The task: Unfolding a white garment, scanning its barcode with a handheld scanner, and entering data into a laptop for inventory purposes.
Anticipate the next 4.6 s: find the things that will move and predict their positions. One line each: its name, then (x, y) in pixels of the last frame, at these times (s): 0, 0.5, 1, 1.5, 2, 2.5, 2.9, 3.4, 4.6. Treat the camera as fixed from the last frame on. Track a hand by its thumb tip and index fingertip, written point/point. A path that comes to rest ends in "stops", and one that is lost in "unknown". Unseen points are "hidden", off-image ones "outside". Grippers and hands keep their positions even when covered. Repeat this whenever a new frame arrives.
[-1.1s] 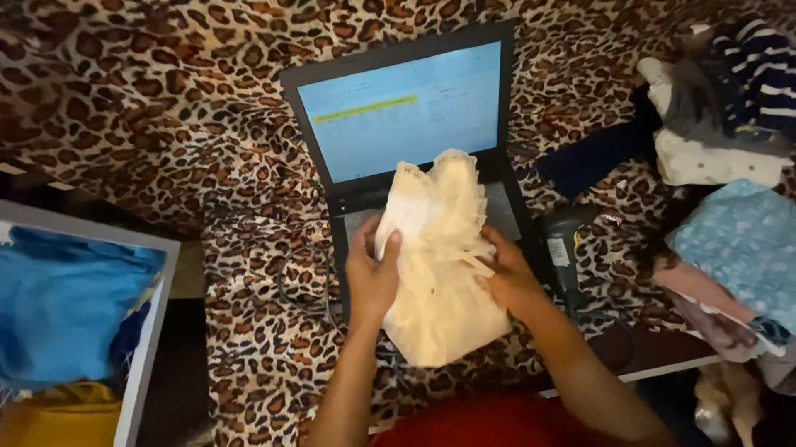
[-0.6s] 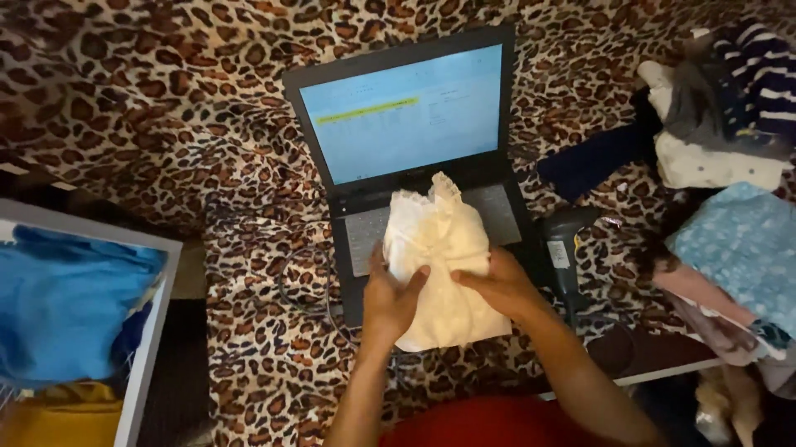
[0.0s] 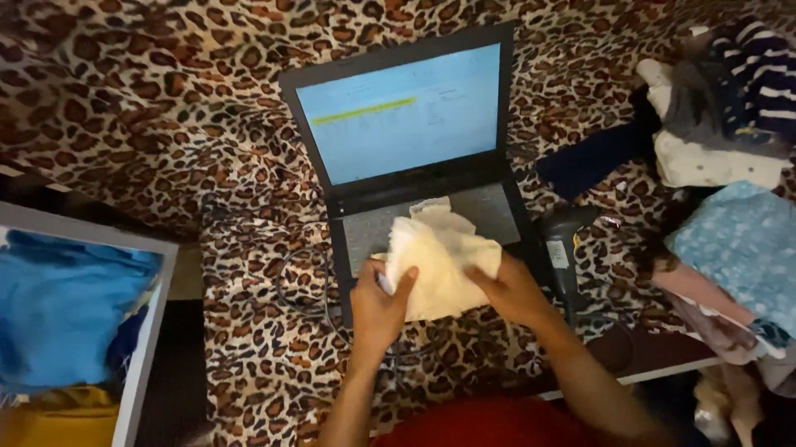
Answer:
white lace-trimmed garment: (439, 264) (434, 263) (432, 272) (432, 275) (433, 277) (440, 276) (435, 277) (423, 279) (431, 272)
black handheld barcode scanner: (562, 247) (562, 247) (562, 247) (562, 247) (562, 247) (558, 250) (563, 244) (521, 317) (562, 239)
left hand: (413, 273)/(390, 281) (422, 273)/(438, 235) (441, 282)/(414, 227) (418, 253)/(408, 248) (436, 303)/(424, 261) (444, 298)/(434, 263) (438, 303)/(416, 251) (443, 299)/(384, 239) (445, 289)/(420, 254)
right hand: (467, 267)/(467, 248) (459, 256)/(437, 245) (424, 257)/(445, 243) (434, 254)/(426, 233) (436, 333)/(430, 262) (535, 257)/(584, 240) (538, 251)/(568, 236) (545, 325)/(510, 313) (462, 274)/(495, 243)

